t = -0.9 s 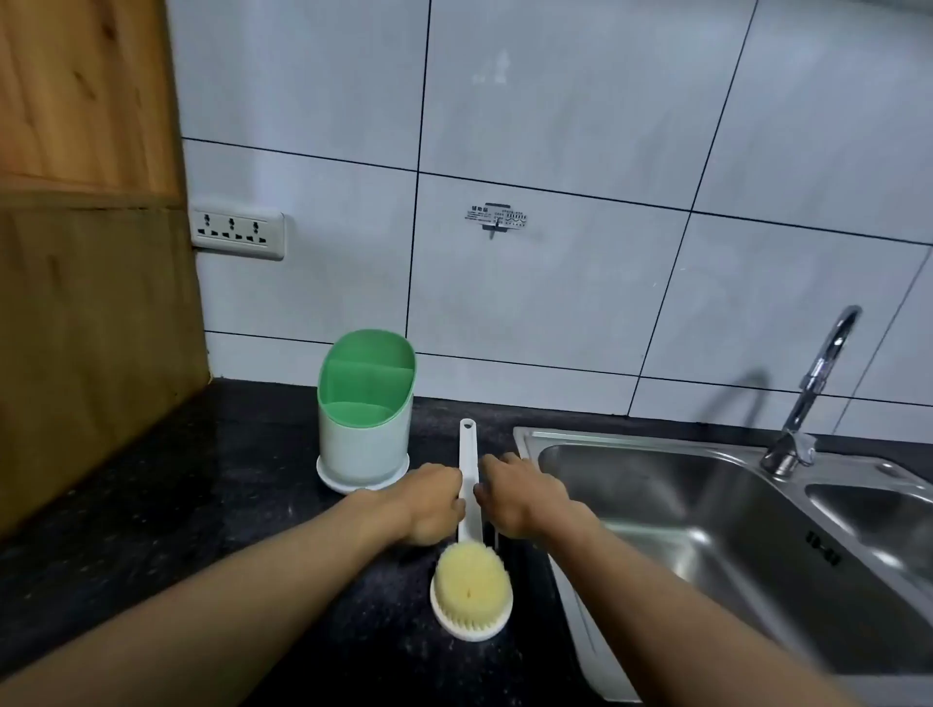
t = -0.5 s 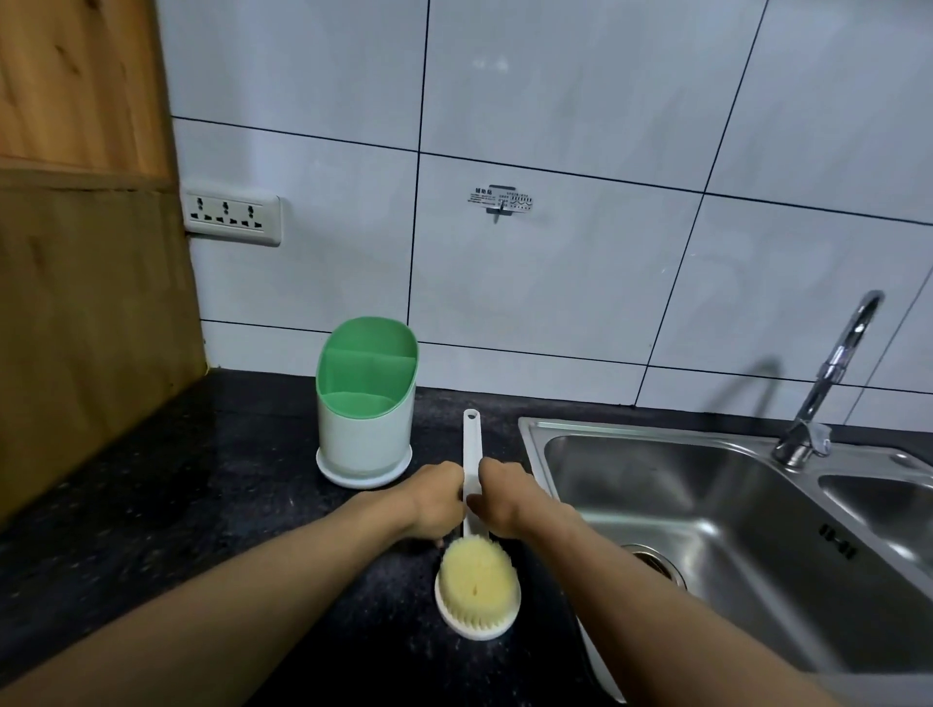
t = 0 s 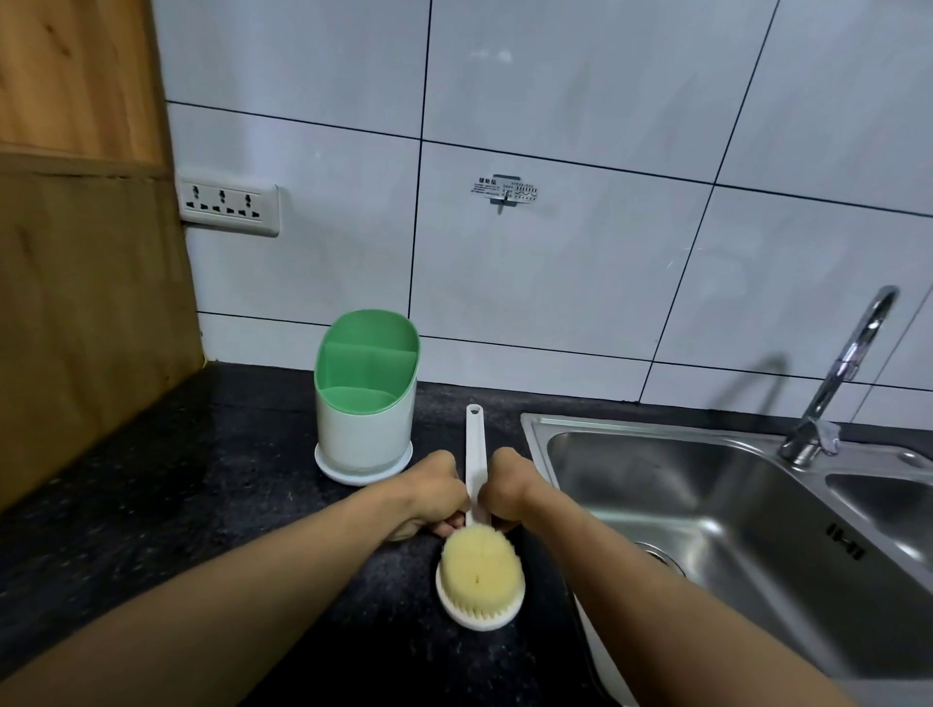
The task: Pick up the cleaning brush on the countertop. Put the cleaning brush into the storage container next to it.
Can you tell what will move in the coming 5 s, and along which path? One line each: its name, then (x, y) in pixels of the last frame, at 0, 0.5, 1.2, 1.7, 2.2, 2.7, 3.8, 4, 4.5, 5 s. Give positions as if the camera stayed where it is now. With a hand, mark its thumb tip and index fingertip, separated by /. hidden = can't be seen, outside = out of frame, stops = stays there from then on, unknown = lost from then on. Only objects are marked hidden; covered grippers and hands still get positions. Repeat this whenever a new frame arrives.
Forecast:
white long-handled cleaning brush with yellow bristles: (477, 504) (475, 437) (469, 225) (445, 200) (437, 220) (437, 246) (414, 273) (411, 276) (409, 284) (404, 301)
left hand: (458, 506)/(467, 502) (480, 454)/(481, 465) (441, 280)/(435, 283) (402, 266)/(401, 262) (398, 289)/(397, 289) (395, 315)/(390, 313) (391, 332)/(378, 333) (401, 320)/(383, 333) (402, 326)/(380, 339) (404, 327)/(379, 341)
right hand: (487, 498)/(488, 479) (491, 434)/(489, 424) (468, 251)/(458, 249) (441, 215)/(443, 215) (439, 242)/(432, 225) (434, 264)/(433, 255) (412, 291)/(408, 284) (414, 296)/(406, 288) (412, 307)/(412, 301) (411, 326)/(418, 315)

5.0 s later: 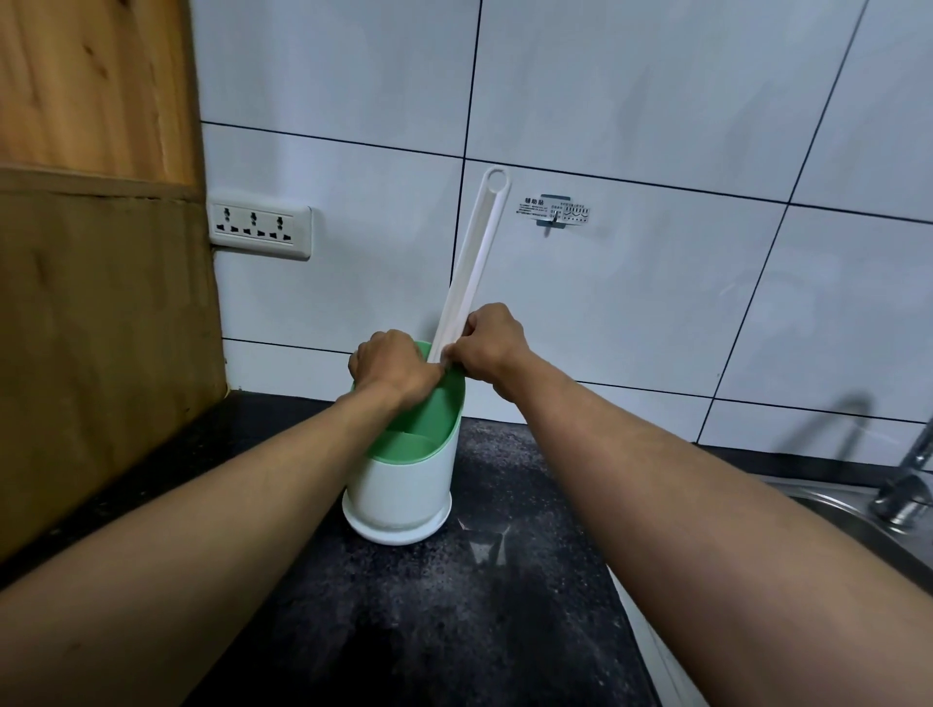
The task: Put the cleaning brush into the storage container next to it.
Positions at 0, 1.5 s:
left hand: (446, 361)/(416, 375) (425, 371)/(393, 379)
right hand: (454, 360)/(464, 348) (469, 363)/(463, 369)

